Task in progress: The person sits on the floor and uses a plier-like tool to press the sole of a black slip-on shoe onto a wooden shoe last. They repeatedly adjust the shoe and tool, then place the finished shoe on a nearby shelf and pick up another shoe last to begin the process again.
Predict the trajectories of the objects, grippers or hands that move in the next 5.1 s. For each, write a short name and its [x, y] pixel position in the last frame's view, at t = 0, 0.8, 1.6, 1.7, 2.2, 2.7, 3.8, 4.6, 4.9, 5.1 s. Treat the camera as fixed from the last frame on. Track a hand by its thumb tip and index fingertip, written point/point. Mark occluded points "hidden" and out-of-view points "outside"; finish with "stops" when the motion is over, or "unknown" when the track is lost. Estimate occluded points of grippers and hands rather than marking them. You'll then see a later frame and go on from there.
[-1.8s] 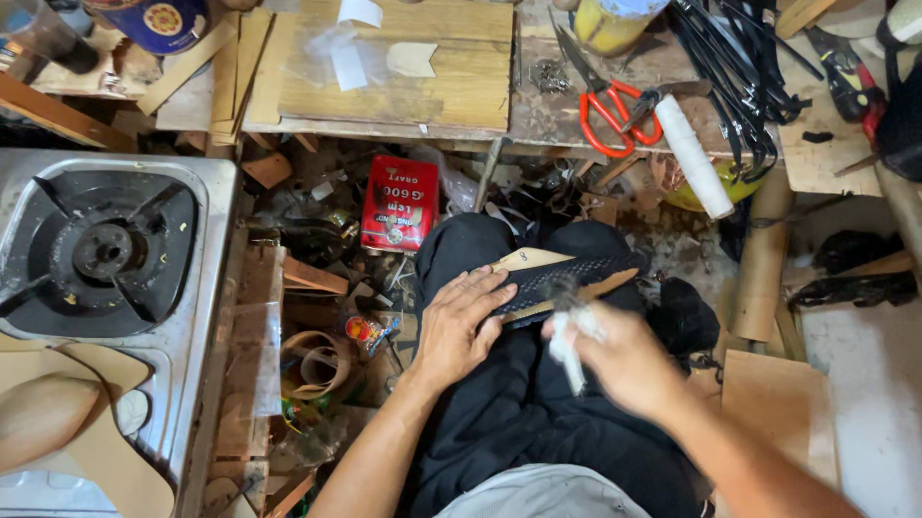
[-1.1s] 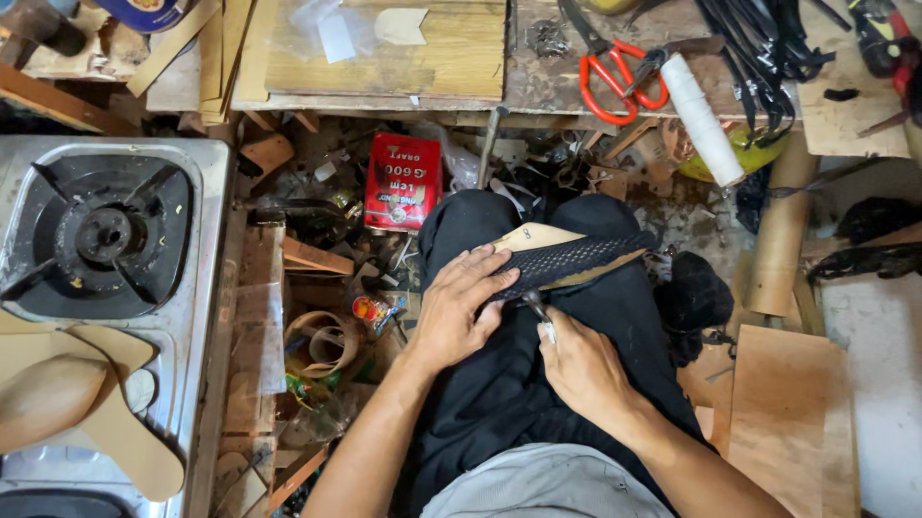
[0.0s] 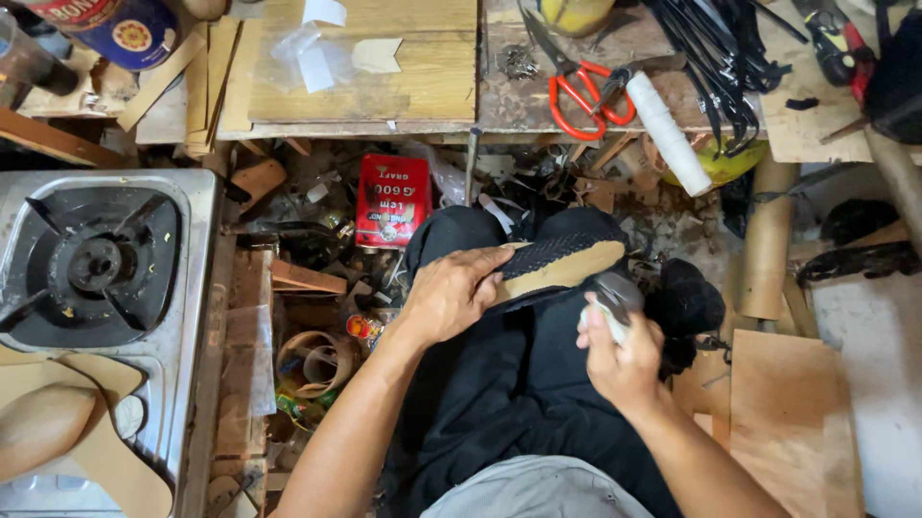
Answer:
black woven shoe on a wooden last: [542, 266] [536, 250] [528, 271] [531, 270] [533, 271] [537, 271] [540, 269] [537, 265] [527, 267] [522, 273]
metal pincers with white-wrapped handles: [612, 312] [633, 305] [538, 335] [539, 331] [550, 334] [557, 334] [591, 313] [581, 302] [561, 315] [521, 351]
left hand: [490, 279]/[507, 250] [622, 248]/[608, 215] [506, 300]/[504, 263] [509, 304]/[511, 267] [509, 311]/[516, 276] [513, 302]/[517, 269] [533, 290]/[539, 255] [533, 273]/[533, 246] [507, 279]/[507, 244] [459, 291]/[464, 263]
right hand: [575, 293]/[579, 288] [617, 303]/[603, 303] [534, 342]/[524, 329] [541, 345]/[531, 324] [548, 346]/[545, 317] [553, 343]/[554, 324] [588, 327]/[584, 293] [573, 311]/[579, 309] [553, 322]/[556, 327] [524, 363]/[508, 356]

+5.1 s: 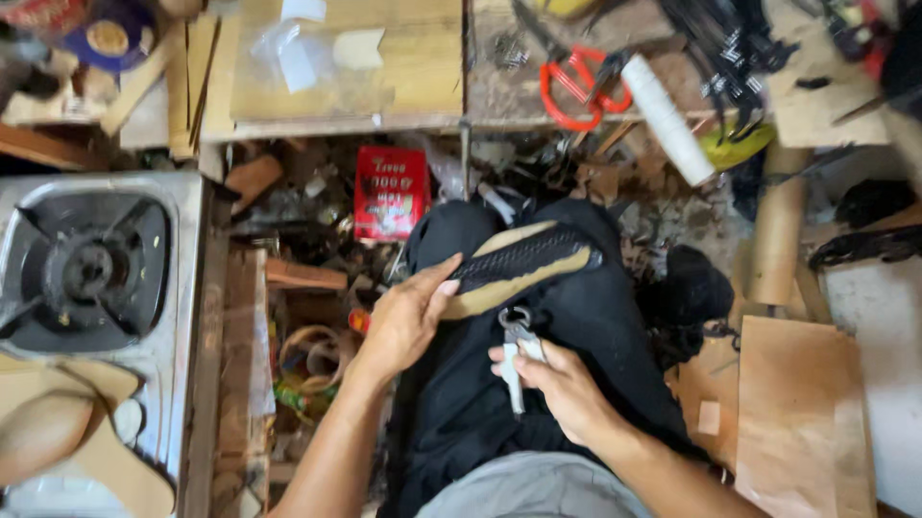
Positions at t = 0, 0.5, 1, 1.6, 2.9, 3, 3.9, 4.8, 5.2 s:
black woven shoe on a wooden last: [516, 268] [527, 271] [524, 265] [525, 260] [544, 358] [532, 354] [554, 382] [541, 377] [540, 378]
metal pincers with white-wrapped handles: [519, 345] [530, 349] [526, 330] [546, 310] [606, 302] [570, 311] [615, 357] [591, 356] [575, 358]
left hand: [452, 288]/[457, 259] [478, 327]/[479, 289] [485, 301]/[484, 270] [489, 288]/[495, 248] [535, 346]/[521, 263] [523, 308]/[520, 249] [555, 336]/[550, 290] [537, 292]/[553, 300] [531, 287]/[552, 299]
right hand: [521, 358]/[505, 350] [531, 357]/[515, 351] [531, 338]/[532, 334] [538, 319]/[544, 317] [570, 323]/[580, 305] [545, 335]/[556, 313] [603, 366]/[591, 373] [591, 374]/[584, 369] [570, 367]/[572, 377]

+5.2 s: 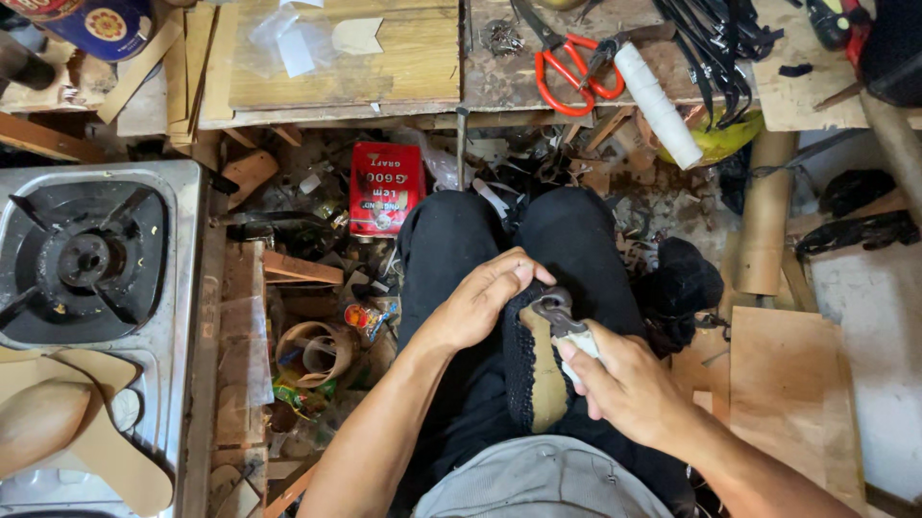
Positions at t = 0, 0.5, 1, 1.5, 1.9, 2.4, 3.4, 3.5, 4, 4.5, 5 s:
metal pincers with white-wrapped handles: [572, 340] [636, 362] [590, 319] [583, 314] [607, 311] [588, 320] [611, 325] [604, 323] [598, 324] [583, 323] [582, 320]
left hand: [528, 270]/[548, 283] [510, 263]/[534, 278] [555, 320]/[541, 237] [548, 295]/[554, 246] [566, 306]/[566, 247] [555, 295]/[564, 244] [566, 304]/[580, 265] [564, 299]/[578, 263] [555, 303]/[573, 272] [554, 309]/[561, 271] [535, 283]/[547, 266]
right hand: [568, 348]/[569, 358] [613, 367]/[597, 344] [586, 334]/[577, 314] [592, 337]/[582, 288] [615, 330]/[597, 282] [593, 337]/[588, 287] [620, 348]/[611, 295] [611, 348]/[608, 297] [593, 337]/[602, 323] [577, 331]/[590, 326] [572, 327]/[581, 323]

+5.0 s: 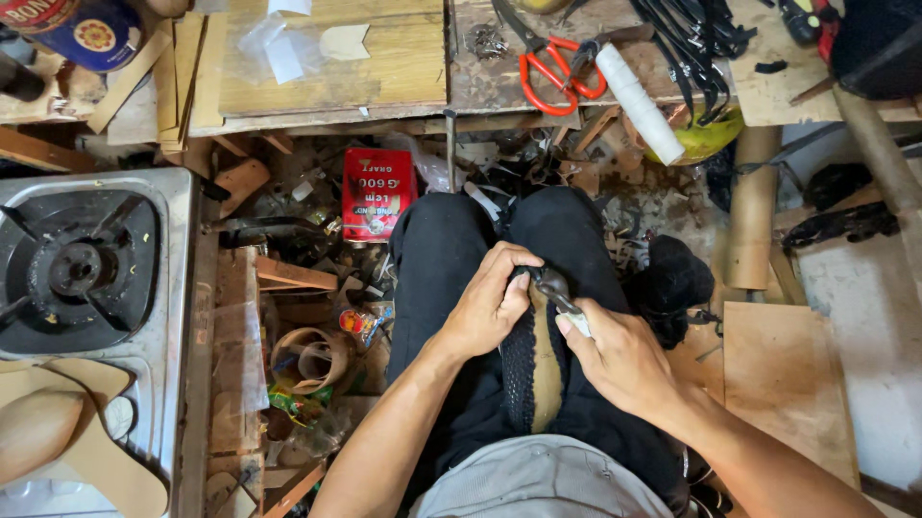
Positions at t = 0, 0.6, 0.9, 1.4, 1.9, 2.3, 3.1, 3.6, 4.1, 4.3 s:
black woven shoe on a wooden last: [534, 353] [537, 351] [533, 347] [536, 353] [533, 349] [528, 348] [466, 268] [473, 267] [473, 273] [460, 275]
metal pincers with white-wrapped handles: [573, 315] [596, 330] [582, 374] [580, 326] [566, 310] [587, 342] [515, 296] [484, 314] [481, 332] [522, 357]
left hand: [527, 280]/[538, 263] [515, 257]/[538, 264] [511, 255]/[535, 262] [513, 251]/[536, 259] [509, 256]/[532, 260] [499, 255]/[523, 259] [467, 290]/[459, 255] [452, 283]/[449, 249] [443, 290]/[444, 261] [414, 288]/[419, 255]
right hand: [564, 323]/[573, 318] [583, 337]/[589, 331] [575, 351]/[582, 338] [570, 337]/[589, 338] [568, 329]/[578, 327] [561, 336]/[565, 317] [519, 314]/[507, 281] [489, 320]/[483, 274] [481, 334]/[475, 292] [524, 364]/[511, 326]

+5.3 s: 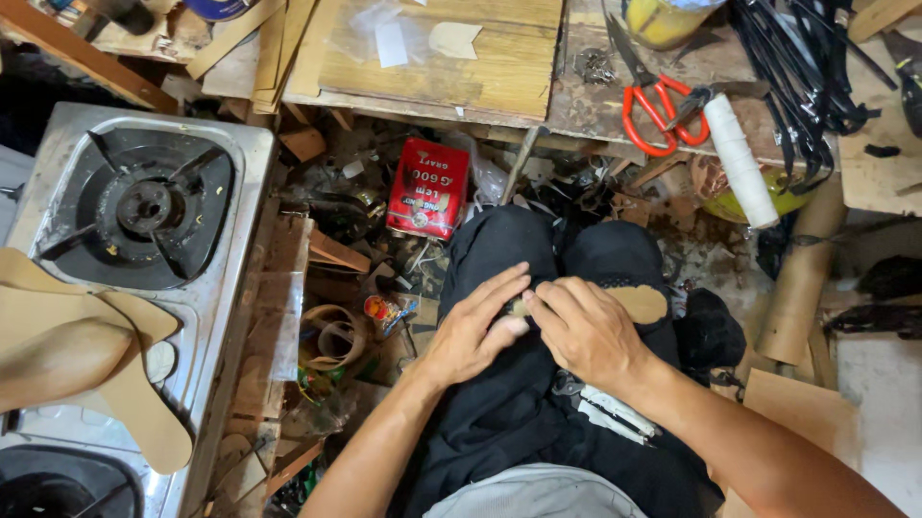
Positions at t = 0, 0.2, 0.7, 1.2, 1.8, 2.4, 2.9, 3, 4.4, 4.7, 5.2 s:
black woven shoe on a wooden last: [591, 302] [595, 297] [578, 271] [579, 273] [581, 273] [586, 274] [588, 271] [589, 268] [580, 273] [584, 273] [589, 281]
hammer with white-wrapped handle: [735, 148] [735, 148] [731, 134] [605, 325] [650, 384] [574, 332] [566, 326] [575, 314] [633, 331] [760, 403] [664, 321]
left hand: [521, 320]/[525, 280] [531, 336]/[527, 279] [521, 310]/[514, 260] [524, 309]/[517, 256] [525, 309]/[510, 248] [523, 308]/[512, 246] [527, 289]/[518, 241] [532, 290]/[518, 239] [528, 311]/[523, 244] [552, 290]/[568, 233] [549, 298]/[565, 241]
right hand: [540, 323]/[529, 299] [556, 314]/[540, 291] [713, 148]/[743, 101] [595, 353]/[601, 333] [584, 369]/[591, 334] [556, 341]/[566, 295] [555, 334]/[564, 288] [562, 334]/[569, 292] [622, 353]/[629, 345] [685, 367]/[676, 361] [666, 332]/[673, 325]

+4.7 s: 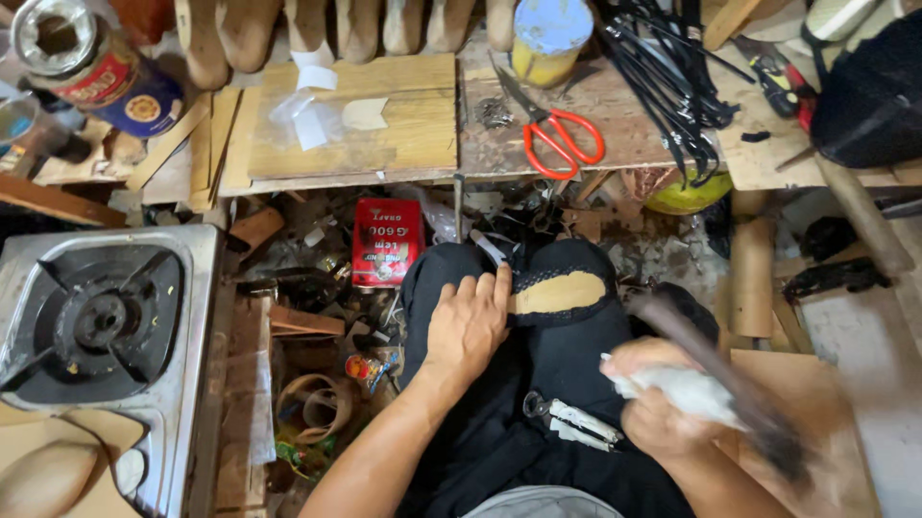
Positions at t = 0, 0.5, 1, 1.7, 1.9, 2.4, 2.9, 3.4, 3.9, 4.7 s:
black woven shoe on a wooden last: [530, 298] [536, 304] [540, 307] [533, 308] [533, 308] [539, 310] [533, 303] [539, 303] [542, 307] [570, 378]
hammer with white-wrapped handle: [689, 391] [606, 329] [622, 322] [612, 355] [613, 354] [620, 350] [607, 345] [709, 381] [650, 333] [676, 273]
left hand: [503, 320]/[504, 265] [501, 328]/[502, 272] [505, 332]/[505, 278] [539, 416]/[530, 410] [545, 449]/[542, 432] [531, 345]/[509, 277] [522, 335]/[496, 287] [524, 338]/[500, 289] [525, 342]/[505, 281] [536, 423]/[538, 354]
right hand: [618, 371]/[613, 367] [610, 339]/[616, 331] [604, 344]/[617, 315] [593, 373]/[605, 348] [595, 371]/[605, 345] [610, 378]/[624, 344] [592, 367]/[600, 349] [657, 379]/[666, 346] [613, 345]/[625, 331] [669, 300]/[678, 258]

